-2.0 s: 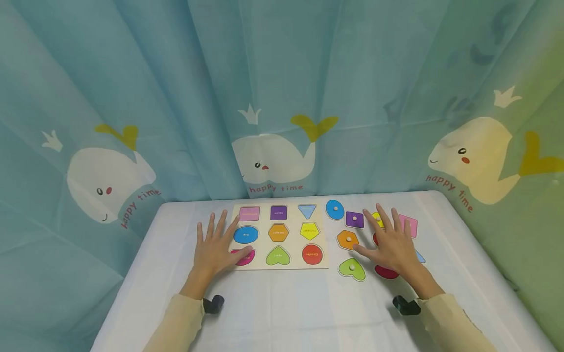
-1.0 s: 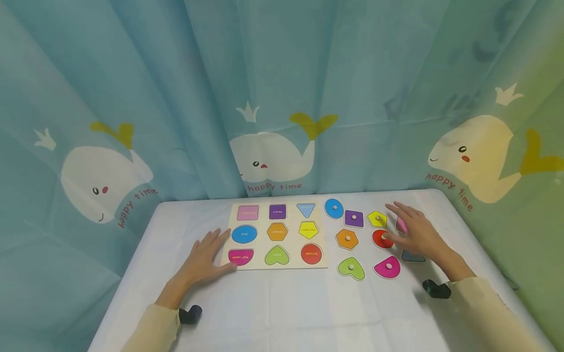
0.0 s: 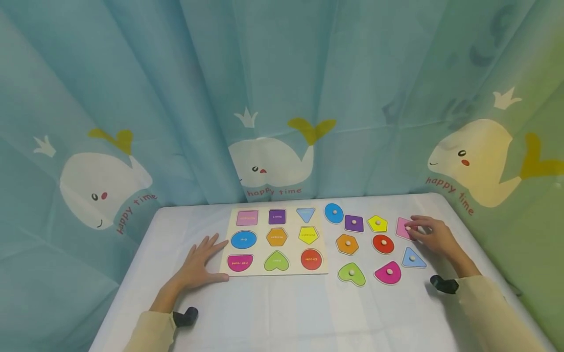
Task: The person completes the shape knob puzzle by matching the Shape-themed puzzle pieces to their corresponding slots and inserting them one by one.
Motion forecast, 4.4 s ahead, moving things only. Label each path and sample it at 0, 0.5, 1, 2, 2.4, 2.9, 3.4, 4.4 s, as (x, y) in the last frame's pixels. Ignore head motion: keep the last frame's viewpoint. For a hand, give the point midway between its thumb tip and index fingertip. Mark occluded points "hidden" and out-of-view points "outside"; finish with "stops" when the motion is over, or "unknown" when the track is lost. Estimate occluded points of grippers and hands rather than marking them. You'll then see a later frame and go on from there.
pink rectangle puzzle piece: (407, 229) (407, 230) (396, 218) (328, 210) (302, 209) (267, 212) (248, 218) (246, 218)
right hand: (407, 228) (408, 230) (398, 217) (330, 209) (303, 209) (266, 212) (248, 217) (246, 219)

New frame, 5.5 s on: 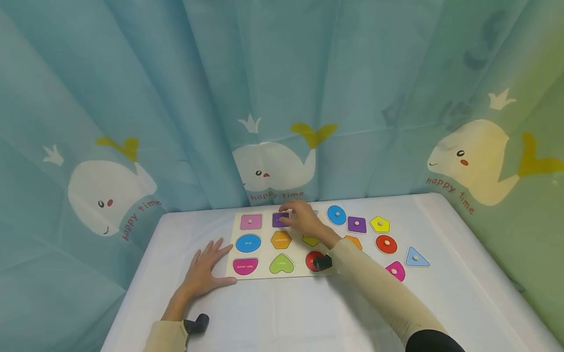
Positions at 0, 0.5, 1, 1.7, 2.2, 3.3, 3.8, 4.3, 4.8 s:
purple square puzzle piece: (357, 224) (357, 224) (357, 224) (356, 223) (356, 224) (356, 223) (355, 215) (336, 208) (313, 207)
right hand: (280, 216) (322, 210) (350, 213) (356, 223) (357, 224) (357, 224) (356, 215) (338, 208) (314, 207)

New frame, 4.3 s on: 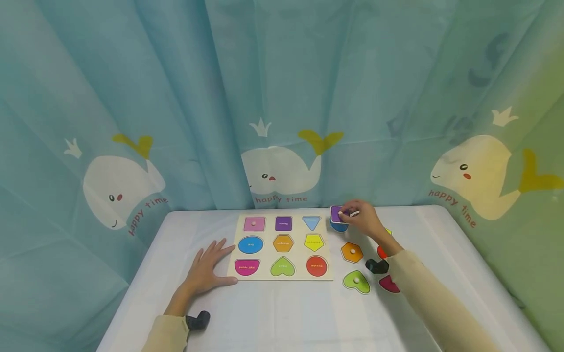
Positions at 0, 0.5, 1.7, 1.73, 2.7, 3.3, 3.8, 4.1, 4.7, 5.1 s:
purple square puzzle piece: (339, 214) (316, 211) (283, 223) stops
right hand: (340, 214) (317, 212) (283, 223) (283, 223) (283, 224) (283, 224) (286, 220) (298, 221) (349, 224) (382, 236)

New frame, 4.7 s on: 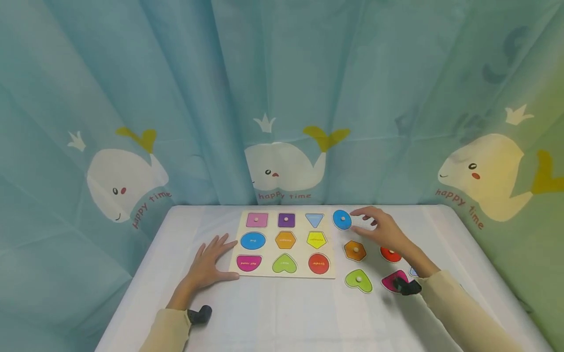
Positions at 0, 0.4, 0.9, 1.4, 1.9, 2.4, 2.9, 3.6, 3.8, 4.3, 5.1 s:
light blue triangle puzzle piece: (414, 272) (414, 272) (414, 272) (419, 267) (419, 266) (419, 267) (419, 265) (395, 236) (382, 228) (358, 217) (322, 212)
right hand: (352, 222) (386, 235) (411, 255) (417, 267) (418, 268) (419, 268) (419, 265) (397, 235) (385, 227) (359, 217) (325, 213)

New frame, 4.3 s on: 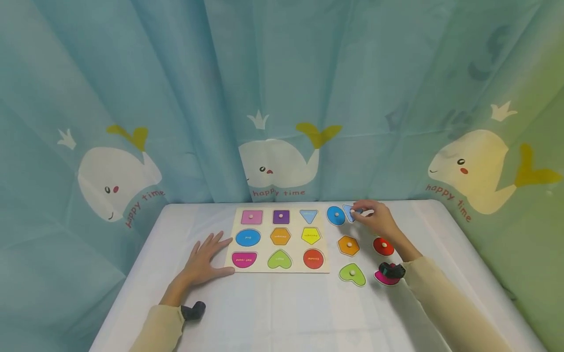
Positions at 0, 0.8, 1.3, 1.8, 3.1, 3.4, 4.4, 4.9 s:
light blue triangle puzzle piece: (352, 212) (316, 208) (310, 215) stops
right hand: (352, 213) (319, 209) (310, 215) (309, 216) (309, 216) (313, 214) (336, 216) (337, 216)

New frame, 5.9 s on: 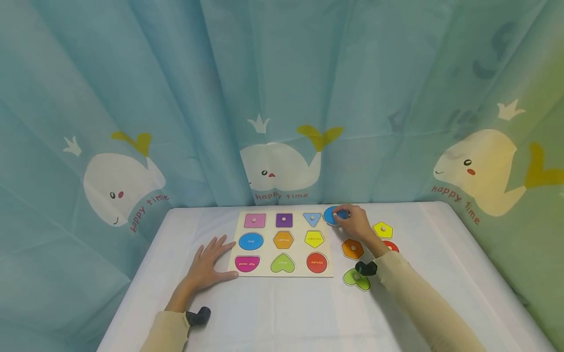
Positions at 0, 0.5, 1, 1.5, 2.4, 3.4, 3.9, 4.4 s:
blue oval puzzle piece: (335, 216) (338, 217) (327, 208) (299, 213) (255, 234) (251, 241) stops
right hand: (334, 215) (337, 216) (327, 208) (298, 212) (255, 232) (250, 241) stops

